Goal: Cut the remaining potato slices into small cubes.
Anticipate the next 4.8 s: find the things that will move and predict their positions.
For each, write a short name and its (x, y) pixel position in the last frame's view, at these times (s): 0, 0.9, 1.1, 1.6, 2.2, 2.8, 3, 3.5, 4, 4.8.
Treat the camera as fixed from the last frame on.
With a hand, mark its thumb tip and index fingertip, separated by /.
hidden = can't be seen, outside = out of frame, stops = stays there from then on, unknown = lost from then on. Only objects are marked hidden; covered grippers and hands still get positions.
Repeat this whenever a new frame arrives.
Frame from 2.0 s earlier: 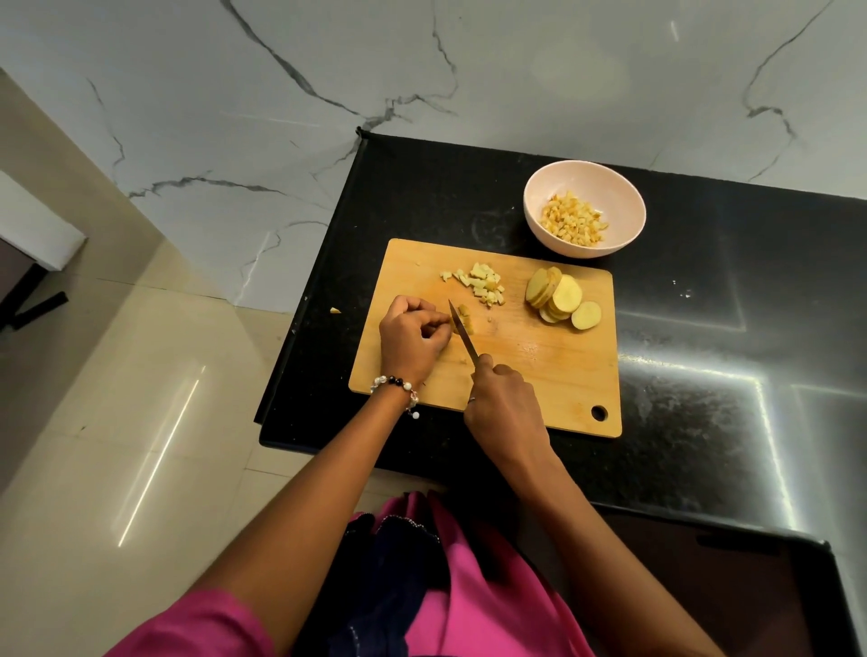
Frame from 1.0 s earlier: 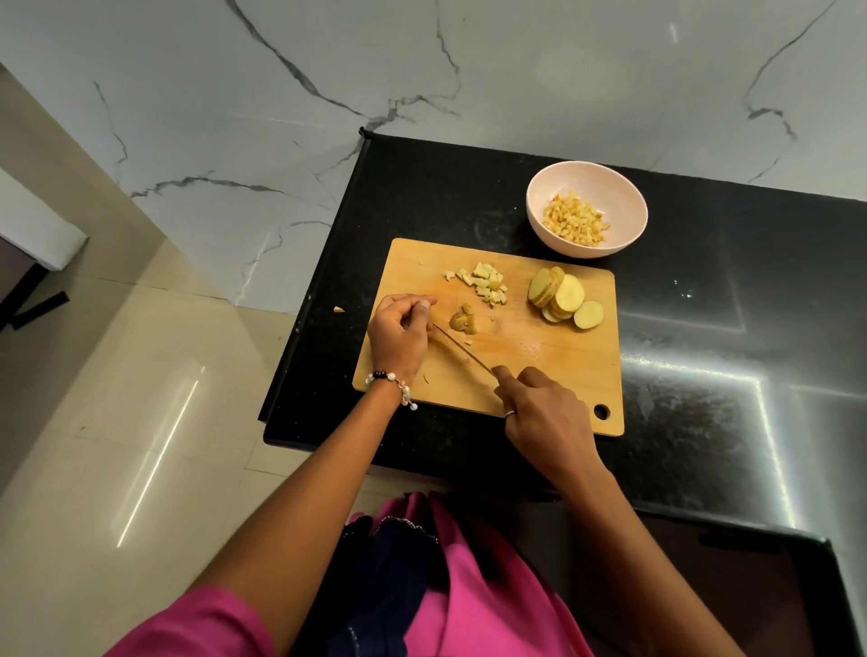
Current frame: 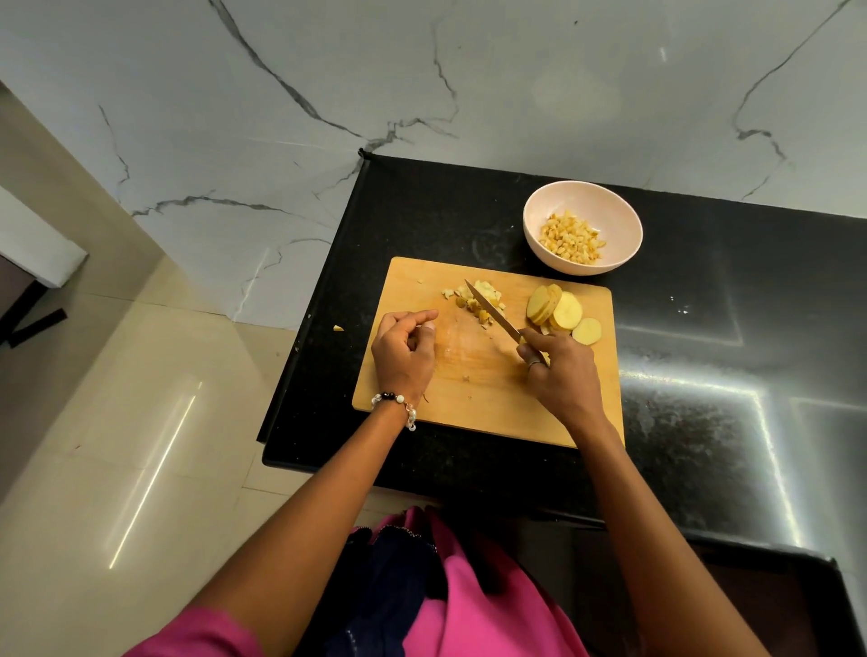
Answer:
small kitchen knife: (501, 318) (563, 306) (596, 304) (594, 310) (580, 307) (499, 371) (494, 374) (482, 370) (479, 374) (472, 360)
potato slice: (538, 301) (538, 301) (538, 301) (537, 299) (519, 309) (467, 359) stops
left hand: (427, 321)/(432, 311) (493, 314)/(502, 292) (538, 318)/(544, 269) (546, 316)/(535, 279) (521, 295)/(518, 286) (475, 377)/(467, 329) (477, 377)/(468, 326) (476, 375)/(458, 328) (472, 370)/(456, 329) (469, 374)/(455, 331)
right hand: (521, 344)/(519, 326) (575, 340)/(583, 325) (601, 335)/(602, 330) (598, 338)/(598, 334) (585, 339)/(584, 335) (509, 406)/(514, 393) (500, 412)/(509, 381) (495, 419)/(502, 378) (502, 457)/(501, 409) (491, 407)/(492, 365)

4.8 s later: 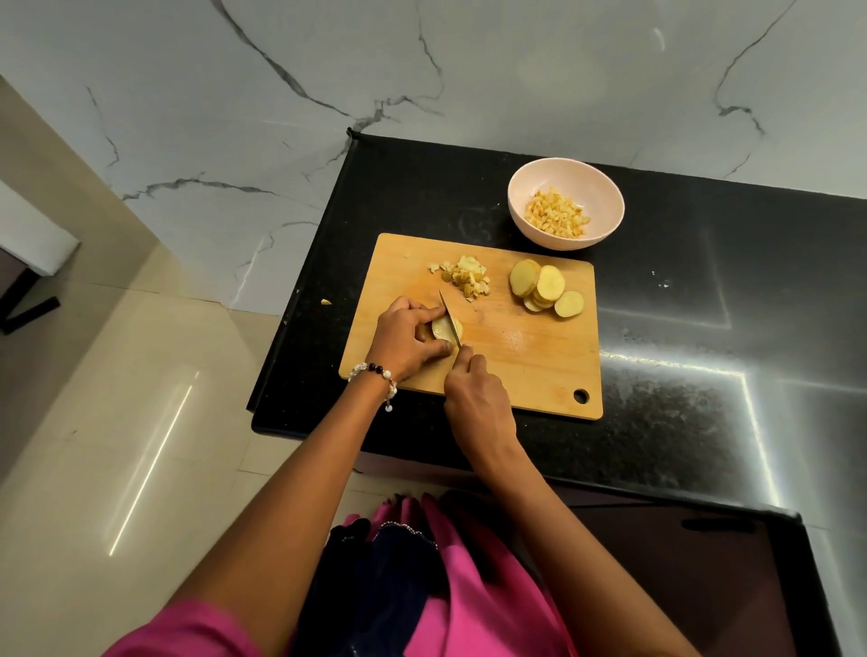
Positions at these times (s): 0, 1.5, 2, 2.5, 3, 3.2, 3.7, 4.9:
small kitchen knife: (454, 329) (455, 345) (443, 334) (448, 341) (445, 337) (440, 329) (454, 349) (475, 327)
left hand: (452, 344)/(440, 304) (443, 342)/(429, 302) (441, 337)/(428, 310) (437, 338)/(424, 310) (436, 336)/(427, 314) (436, 334)/(426, 315) (436, 337)/(426, 314) (454, 327)/(437, 292)
right hand: (472, 374)/(474, 334) (473, 396)/(478, 350) (463, 408)/(466, 373) (465, 384)/(468, 341) (462, 383)/(464, 339) (459, 376)/(461, 336) (473, 393)/(473, 358) (489, 370)/(492, 332)

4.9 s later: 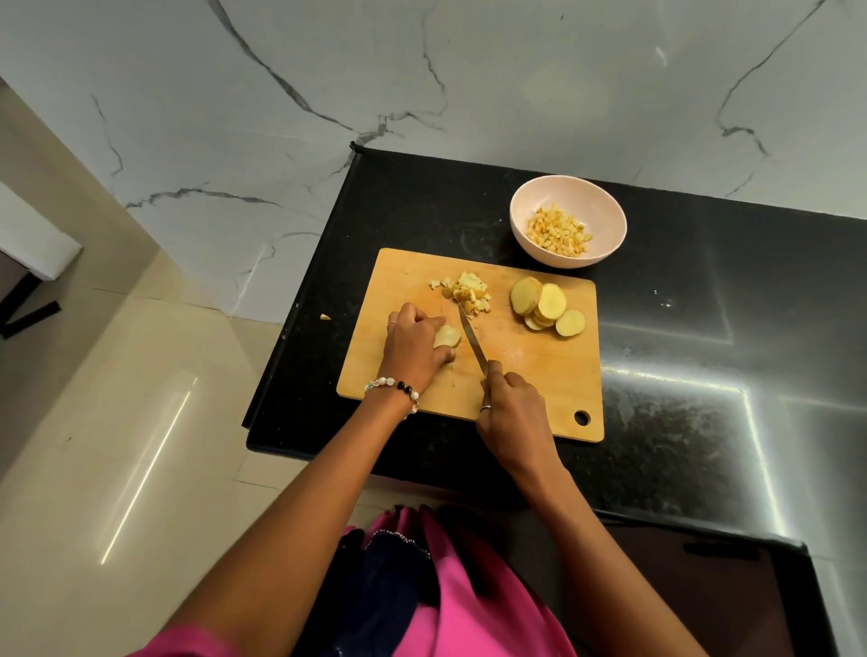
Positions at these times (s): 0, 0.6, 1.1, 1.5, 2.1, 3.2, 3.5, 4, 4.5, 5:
small kitchen knife: (475, 345) (458, 336) (469, 353) (450, 336) (459, 348) (444, 342) (448, 361) (443, 347) (447, 369) (436, 349)
left hand: (454, 345)/(438, 308) (453, 345)/(439, 313) (451, 347)/(438, 314) (448, 345)/(435, 317) (447, 348)/(431, 305) (436, 344)/(414, 298) (437, 341)/(417, 299) (433, 343)/(403, 296) (432, 339)/(402, 295) (428, 339)/(386, 294)
right hand: (489, 390)/(493, 351) (475, 379)/(476, 346) (489, 399)/(490, 357) (468, 376)/(468, 347) (479, 396)/(481, 353) (464, 387)/(464, 347) (474, 440)/(476, 398) (463, 394)/(463, 351) (469, 444)/(469, 402) (455, 393)/(456, 353)

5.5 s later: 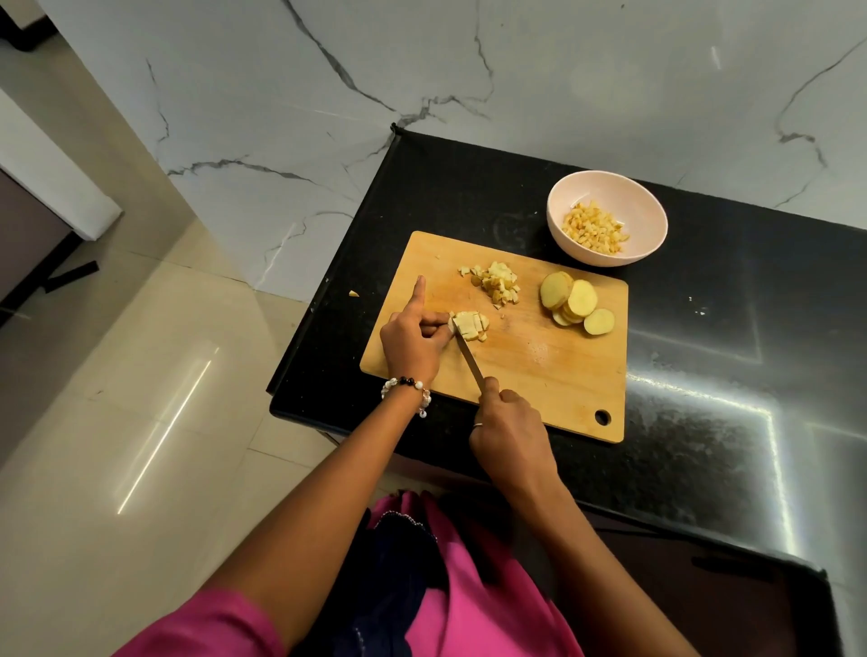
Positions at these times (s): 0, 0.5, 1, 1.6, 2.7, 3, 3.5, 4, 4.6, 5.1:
small kitchen knife: (470, 359) (483, 372) (483, 317) (493, 320) (544, 300) (565, 299) (609, 291) (608, 299) (563, 310) (501, 347)
potato slice: (469, 325) (468, 325) (471, 296) (481, 284) hidden hidden hidden hidden hidden hidden
potato slice: (555, 290) (555, 290) (555, 290) (555, 290) (555, 290) (555, 290) (555, 290) (555, 290) (502, 324) (479, 331)
left hand: (454, 323)/(415, 277) (408, 314)/(418, 290) (410, 316)/(420, 294) (408, 317)/(421, 293) (464, 297)/(510, 267) (467, 288)/(494, 263) (565, 309)/(570, 255) (563, 308)/(569, 265) (514, 342)/(506, 296) (487, 351)/(476, 289)
right hand: (489, 405)/(490, 364) (531, 413)/(509, 378) (518, 334)/(506, 311) (522, 344)/(518, 325) (580, 318)/(567, 295) (591, 330)/(588, 304) (614, 326)/(607, 321) (614, 331)/(609, 327) (565, 343)/(560, 341) (503, 391)/(510, 370)

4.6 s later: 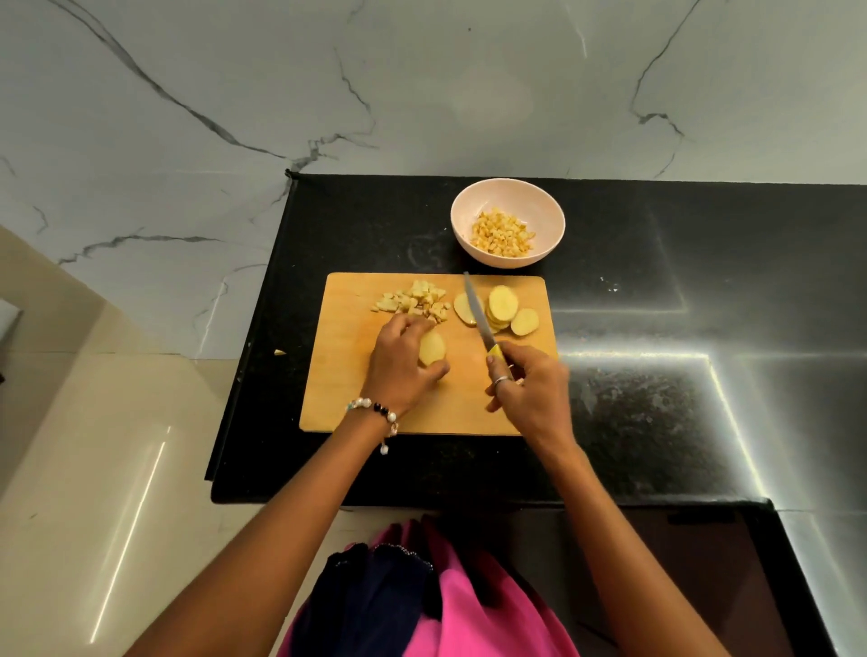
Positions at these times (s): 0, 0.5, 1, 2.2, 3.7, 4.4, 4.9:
small kitchen knife: (482, 322) (434, 372) (428, 371) (433, 390) (409, 358) (411, 373) (418, 391)
potato slice: (432, 348) (411, 360) stops
left hand: (447, 363)/(430, 320) (424, 379)/(399, 321) (424, 374)/(388, 319) (422, 375)/(384, 316) (412, 374)/(367, 317) (409, 372)/(362, 321) (406, 367)/(358, 323)
right hand: (491, 355)/(488, 353) (445, 416)/(449, 392) (447, 423)/(446, 376) (449, 446)/(450, 400) (432, 406)/(433, 366) (432, 419)/(431, 372) (446, 458)/(439, 410)

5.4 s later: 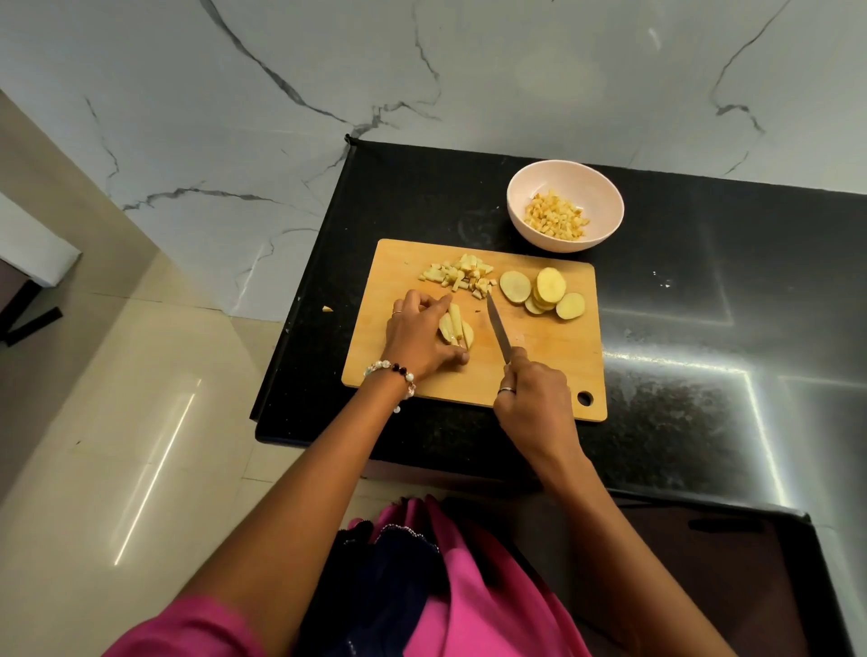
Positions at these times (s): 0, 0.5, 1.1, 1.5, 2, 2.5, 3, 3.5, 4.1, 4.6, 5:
small kitchen knife: (500, 332) (503, 329) (499, 324) (494, 327) (488, 327) (478, 331) (470, 329) (480, 333) (464, 321) (477, 330) (459, 330)
left hand: (469, 350)/(447, 289) (474, 352)/(445, 286) (479, 335)/(447, 304) (461, 339)/(446, 288) (462, 340)/(446, 294) (464, 337)/(447, 293) (466, 333)/(450, 301) (461, 337)/(447, 300) (460, 334)/(447, 307) stops
right hand: (512, 369)/(511, 339) (511, 358)/(513, 337) (511, 351)/(507, 335) (505, 366)/(508, 329) (499, 367)/(502, 330) (491, 369)/(494, 332) (486, 373)/(488, 333) (497, 379)/(498, 337) (480, 364)/(481, 327) (494, 374)/(495, 331) (479, 376)/(479, 335)

